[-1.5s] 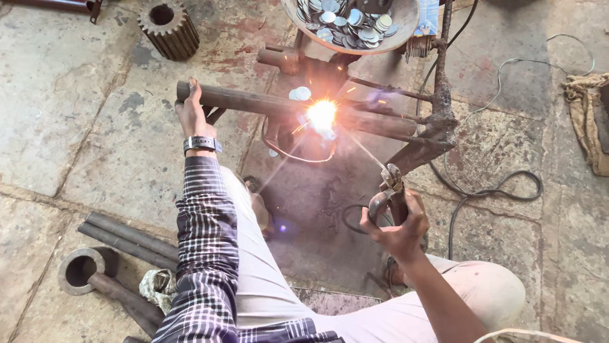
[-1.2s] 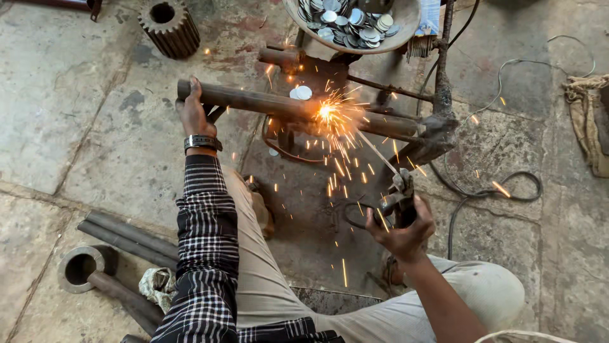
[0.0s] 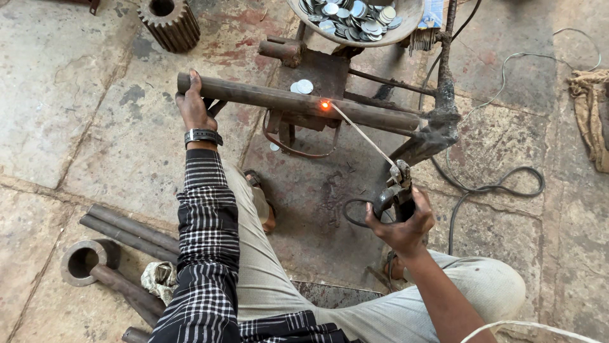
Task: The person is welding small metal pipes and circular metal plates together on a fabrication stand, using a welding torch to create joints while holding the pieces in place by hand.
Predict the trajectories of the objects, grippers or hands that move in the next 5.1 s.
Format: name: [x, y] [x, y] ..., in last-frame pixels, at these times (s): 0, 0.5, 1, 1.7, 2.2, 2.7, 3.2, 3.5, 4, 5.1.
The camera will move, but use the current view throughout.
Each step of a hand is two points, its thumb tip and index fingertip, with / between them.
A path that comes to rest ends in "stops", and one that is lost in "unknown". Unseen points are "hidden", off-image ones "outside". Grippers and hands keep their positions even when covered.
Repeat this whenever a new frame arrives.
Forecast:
welding electrode holder with rod: [398, 192] [398, 192] [395, 190] [392, 191] [402, 197] [475, 196] [460, 200] [462, 200] [428, 197] [489, 204]
left hand: [192, 73]/[189, 80] [193, 74]/[189, 80] [192, 73]/[188, 81] [192, 73]/[188, 81] [191, 72]/[189, 78] [191, 72]/[193, 77] [191, 71]/[200, 71] [189, 68]/[199, 72] [185, 66]/[189, 75] [188, 67]/[184, 78]
right hand: [370, 205]/[405, 198] [370, 204]/[405, 199] [369, 204]/[403, 197] [365, 203]/[400, 194] [373, 205]/[418, 196] [437, 200]/[492, 204] [425, 209]/[481, 205] [428, 208]/[482, 203] [397, 207]/[440, 198] [449, 205]/[506, 214]

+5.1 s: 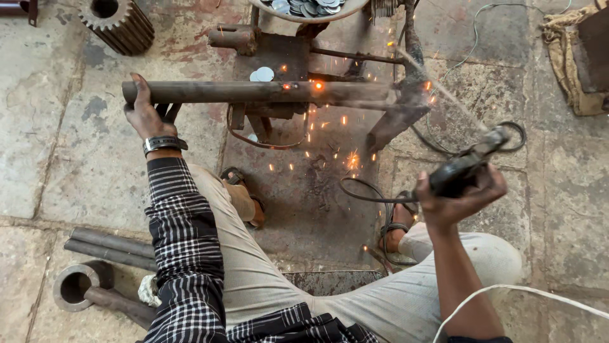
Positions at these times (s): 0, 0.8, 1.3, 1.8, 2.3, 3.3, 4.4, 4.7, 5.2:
dark steel pipe: [258, 92] [261, 91] [266, 88] [266, 87] [264, 87] [264, 87] [261, 86] [264, 85] [297, 36]
welding electrode holder with rod: [466, 165] [502, 169] [468, 163] [388, 168] [366, 164] [361, 167] [371, 169] [428, 157] [518, 163]
left hand: [135, 76]/[136, 88] [129, 85]/[133, 79] [135, 80]/[138, 89] [144, 77]/[138, 93] [141, 77]/[136, 90] [142, 73]/[128, 84] [137, 76]/[136, 91] [136, 75]/[134, 80] outside
right hand: [427, 172]/[485, 172] [460, 177]/[518, 181] [430, 179]/[483, 172] [358, 189]/[399, 175] [340, 185]/[371, 170] [337, 184]/[373, 167] [345, 184]/[381, 164] [391, 171]/[444, 163] [473, 165]/[532, 171]

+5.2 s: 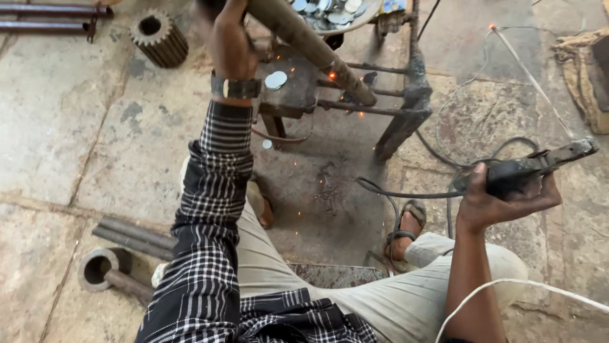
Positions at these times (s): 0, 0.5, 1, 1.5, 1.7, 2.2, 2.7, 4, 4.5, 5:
dark steel pipe: [309, 46] [341, 62] [343, 142] [343, 134] [338, 126] [339, 111] stops
welding electrode holder with rod: [525, 168] [550, 177] [551, 169] [536, 156] [528, 154] [514, 150] [497, 151] [455, 156] [453, 153] [450, 154]
small silver metal disc: [278, 78] [278, 78] [278, 78] [278, 78] [278, 78] [278, 78] [278, 78] [344, 65] [344, 64] [339, 65]
left hand: [238, 3]/outside [302, 27]/outside [356, 135]/[351, 111] [350, 101]/[340, 81] [344, 85]/[340, 67] [343, 71]/[336, 60] [284, 63]/[280, 56] [341, 75]/[336, 67] [341, 74]/[335, 63] [335, 76]/[331, 63]
right hand: [480, 169]/[540, 176] [510, 170]/[570, 183] [512, 164]/[570, 174] [498, 155]/[550, 163] [492, 155]/[545, 160] [479, 153]/[530, 157] [463, 162]/[513, 157] [428, 167]/[476, 156] [424, 167]/[472, 156] [421, 168]/[470, 157]

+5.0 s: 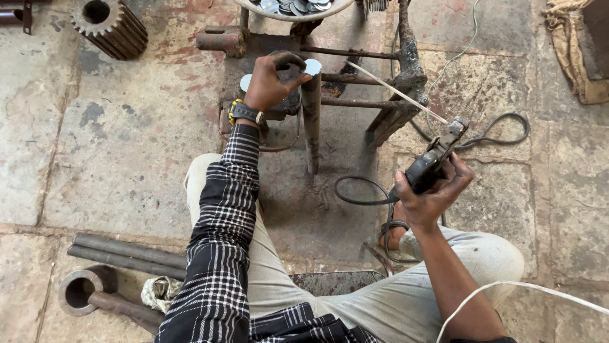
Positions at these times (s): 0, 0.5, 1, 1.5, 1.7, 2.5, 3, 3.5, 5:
welding electrode holder with rod: [430, 159] [429, 158] [423, 158] [417, 159] [417, 164] [403, 164] [403, 165] [435, 164] [430, 160]
left hand: [309, 77]/[303, 63] [309, 77]/[304, 64] [309, 76]/[305, 68] [309, 76]/[305, 70] [308, 76]/[303, 69] [225, 36]/[224, 32] [226, 35]/[226, 32] [301, 81]/[287, 49] [323, 92]/[308, 69]
right hand: [401, 174]/[451, 162] [400, 173]/[449, 159] [394, 174]/[442, 158] [391, 172]/[434, 157] [390, 172]/[434, 159] [370, 183]/[418, 167] [369, 183]/[419, 163] [397, 179]/[457, 166] [397, 175]/[450, 161]

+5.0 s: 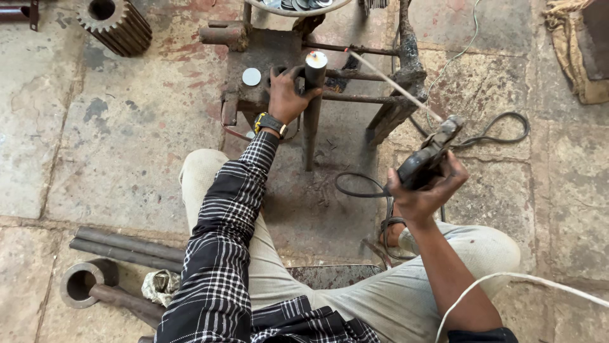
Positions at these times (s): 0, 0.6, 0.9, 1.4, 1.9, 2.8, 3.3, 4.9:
dark steel pipe: [312, 111] [304, 112] [304, 112] [304, 112] [304, 112] [310, 112] [327, 135] hidden
welding electrode holder with rod: [426, 156] [395, 168] [391, 168] [387, 166] [387, 168] [488, 164] [519, 171] [469, 153]
small silver metal disc: [316, 59] [312, 60] [312, 60] [312, 60] [311, 60] [310, 61] [325, 102] hidden
left hand: [321, 91]/[305, 68] [217, 39]/[214, 37] [203, 42]/[204, 40] [202, 43]/[204, 42] [202, 41]/[203, 41] [322, 91]/[307, 75] [328, 125]/[322, 107] unknown
right hand: [394, 172]/[447, 157] [365, 183]/[409, 170] [362, 181]/[402, 170] [359, 179]/[399, 169] [356, 180]/[386, 163] [441, 174]/[504, 174] [473, 173]/[537, 180] [456, 142]/[463, 139]

